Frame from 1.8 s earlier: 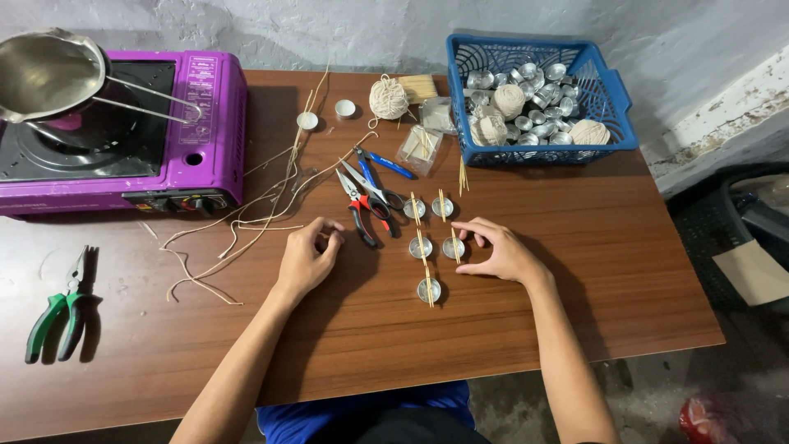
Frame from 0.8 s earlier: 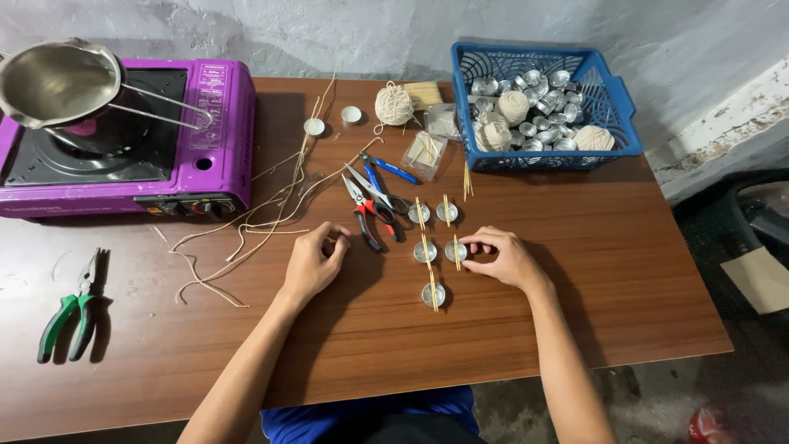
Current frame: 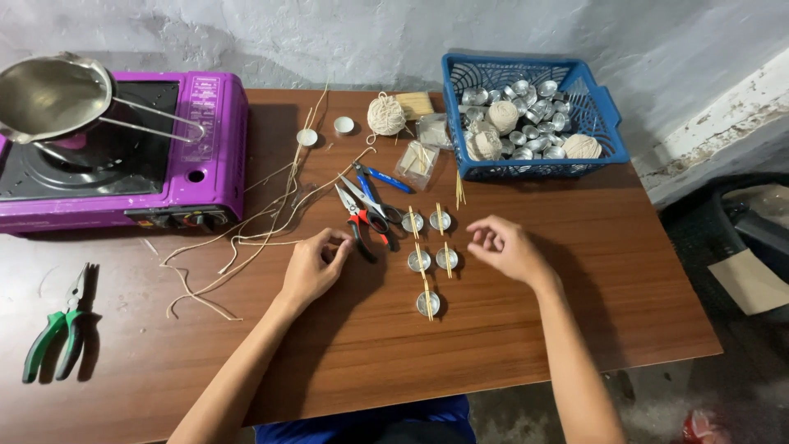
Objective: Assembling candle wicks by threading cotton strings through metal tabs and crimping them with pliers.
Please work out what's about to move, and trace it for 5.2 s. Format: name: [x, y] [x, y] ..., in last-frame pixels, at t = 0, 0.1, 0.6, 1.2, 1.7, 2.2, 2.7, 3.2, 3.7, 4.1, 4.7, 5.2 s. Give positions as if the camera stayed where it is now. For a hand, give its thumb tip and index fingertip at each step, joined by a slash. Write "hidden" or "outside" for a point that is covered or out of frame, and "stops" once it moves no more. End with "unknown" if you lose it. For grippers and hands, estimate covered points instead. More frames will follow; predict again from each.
empty aluminium tealight cup: hidden hidden hidden hidden [376, 160] [317, 282] [314, 305] stops
black-handled scissors: [372, 205] [372, 205] [372, 205] [372, 205] [372, 205] [372, 205] [372, 205] [359, 211] [358, 212] [344, 217] [313, 266] [314, 272]
long cotton string: [253, 241] [253, 241] [253, 241] [253, 241] [253, 241] [231, 253] [210, 265] [211, 279] [210, 282] [207, 283] [211, 281] [219, 279]
left hand: [345, 246]/[348, 241] [353, 241]/[353, 235] [352, 232]/[351, 230] [350, 229]/[351, 238] [315, 202]/[317, 202] [275, 236]/[272, 221] [291, 229]/[288, 222] [294, 238]/[293, 233] [292, 237]/[288, 228] [287, 234]/[277, 227] [303, 243]/[283, 233] [306, 249]/[293, 237]
right hand: [474, 254]/[471, 234] [481, 219]/[482, 201] [470, 112]/[479, 108] [469, 96]/[477, 111] [392, 171]/[398, 166] [337, 281]/[345, 263] [368, 228]/[370, 214] [382, 226]/[379, 215] [378, 231]/[377, 214] [369, 245]/[357, 225] [313, 283]/[320, 280] [317, 295]/[327, 296]

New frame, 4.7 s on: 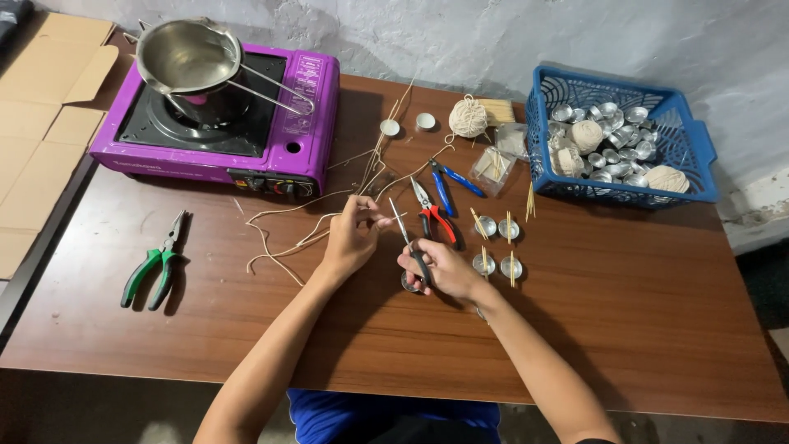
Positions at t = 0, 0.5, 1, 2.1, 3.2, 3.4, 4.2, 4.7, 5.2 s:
black-handled scissors: [409, 243] [410, 248] [415, 248] [416, 253] [467, 189] [464, 182] [442, 195] [435, 188] [438, 188]
left hand: [390, 222]/[374, 209] [388, 228]/[380, 215] [390, 233]/[384, 218] [391, 234]/[387, 216] [395, 228]/[392, 219] [418, 235]/[412, 222] [414, 224]/[407, 221] [394, 223]/[384, 215] [393, 229]/[392, 225]
right hand: [399, 260]/[401, 260] [400, 272]/[406, 276] [405, 270]/[413, 278] [405, 273]/[412, 282] [473, 218]/[471, 201] [466, 208]/[468, 193] [449, 214]/[446, 202] [442, 210]/[444, 204] [492, 192]/[494, 184]

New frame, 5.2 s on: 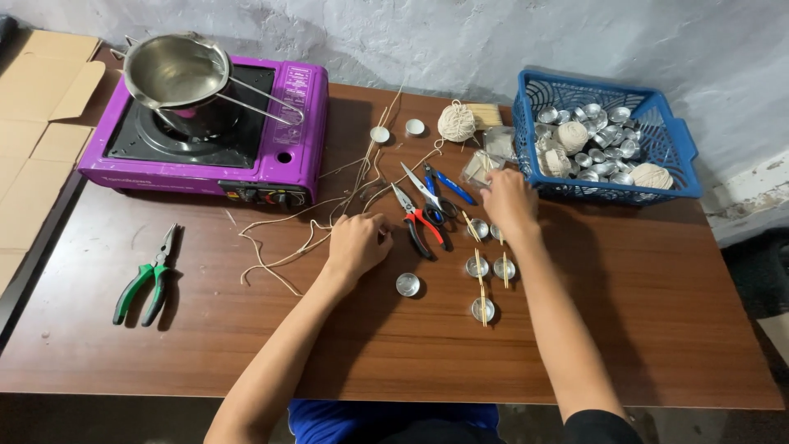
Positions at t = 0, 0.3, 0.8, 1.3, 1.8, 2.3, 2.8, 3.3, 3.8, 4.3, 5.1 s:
short wick piece: hidden hidden hidden hidden hidden [370, 180] [371, 181] [380, 195] [379, 192] [387, 199] [379, 193]
left hand: [387, 236]/[385, 231] [388, 231]/[383, 224] [391, 235]/[379, 223] [362, 212]/[364, 198] [360, 209]/[355, 192] [366, 215]/[362, 206] [370, 199]/[373, 175] [377, 198]/[373, 189] stops
right hand: [482, 196]/[485, 187] [458, 199]/[456, 188] [452, 190]/[446, 190] [408, 192]/[399, 181] [379, 191]/[378, 187] [380, 181]/[380, 175] [398, 199]/[393, 194] [399, 201]/[396, 194] [417, 203]/[416, 193] [402, 208]/[398, 200] [439, 204]/[450, 182]

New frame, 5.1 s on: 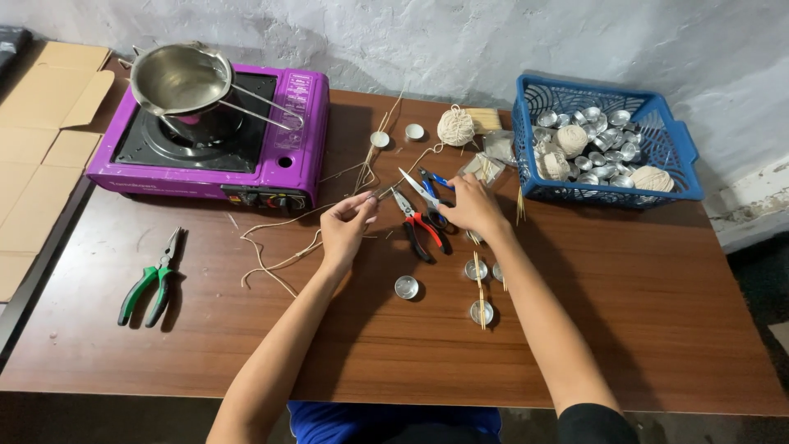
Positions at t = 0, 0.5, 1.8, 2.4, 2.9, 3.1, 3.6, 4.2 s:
blue-handled cutting pliers: [435, 183] [435, 183] [437, 181] [447, 155] [429, 248] [430, 249] [418, 254] [417, 253]
short wick piece: [378, 197] [379, 198] [381, 199] [377, 195] [383, 197] [383, 197] [391, 208] [395, 212]
left hand: [378, 200]/[371, 191] [378, 201]/[372, 192] [379, 202]/[374, 192] [374, 198]/[369, 190] [380, 199]/[375, 191] [377, 198]/[372, 191] [387, 206]/[382, 197] [389, 208]/[385, 198]
right hand: [439, 208]/[449, 187] [440, 201]/[443, 194] [449, 192]/[449, 180] [450, 168]/[455, 145] [422, 261]/[414, 243] [420, 262]/[411, 244] [409, 265]/[402, 245] [407, 265]/[404, 260]

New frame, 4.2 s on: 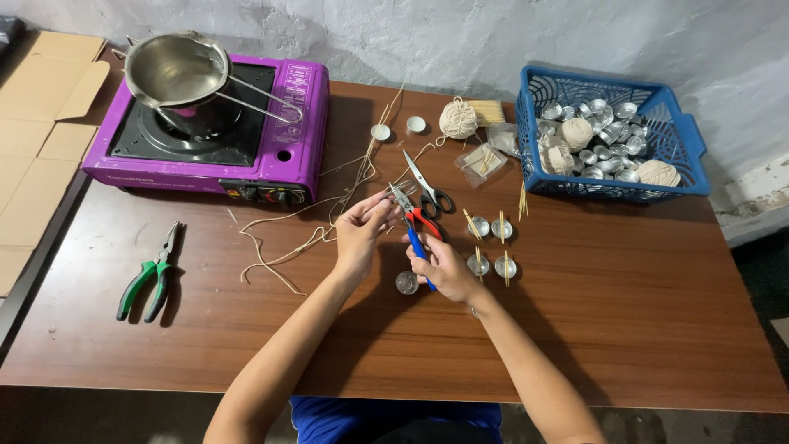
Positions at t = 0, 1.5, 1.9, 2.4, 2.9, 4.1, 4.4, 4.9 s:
blue-handled cutting pliers: [418, 248] [415, 249] [414, 250] [415, 250] [420, 250] [442, 205] [431, 172] [425, 175]
short wick piece: [396, 206] [398, 208] [397, 208] [397, 208] [366, 185] [383, 190] [381, 192] [375, 191]
left hand: [390, 202]/[386, 191] [398, 206]/[391, 194] [399, 204]/[391, 194] [398, 206]/[390, 196] [365, 196]/[361, 182] [385, 199]/[380, 187] [382, 196]/[378, 190] [374, 193]/[371, 186]
right hand: [408, 260]/[406, 255] [406, 258]/[404, 256] [408, 258]/[404, 257] [409, 257]/[405, 253] [416, 265]/[425, 249] [429, 233]/[454, 200] [425, 190]/[441, 170] [423, 187]/[441, 163]

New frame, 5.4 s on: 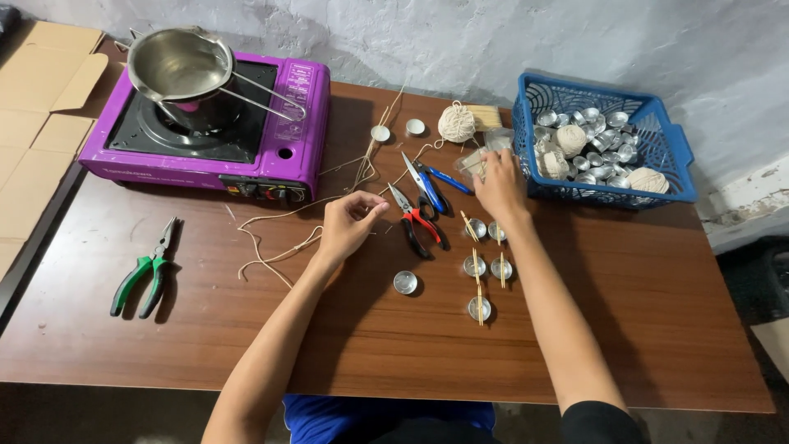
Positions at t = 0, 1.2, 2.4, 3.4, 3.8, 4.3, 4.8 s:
small clear plastic bag of wicks and tabs: [475, 164] [481, 158] [487, 149] [441, 155] stops
left hand: [389, 208]/[385, 202] [391, 211]/[387, 205] [392, 211]/[388, 206] [423, 151]/[416, 151] stops
right hand: [476, 179]/[482, 165] [483, 185]/[475, 178] [492, 176]/[486, 172] [457, 175]/[453, 171] [457, 173]/[454, 165] [448, 173]/[448, 158] [449, 172]/[454, 172]

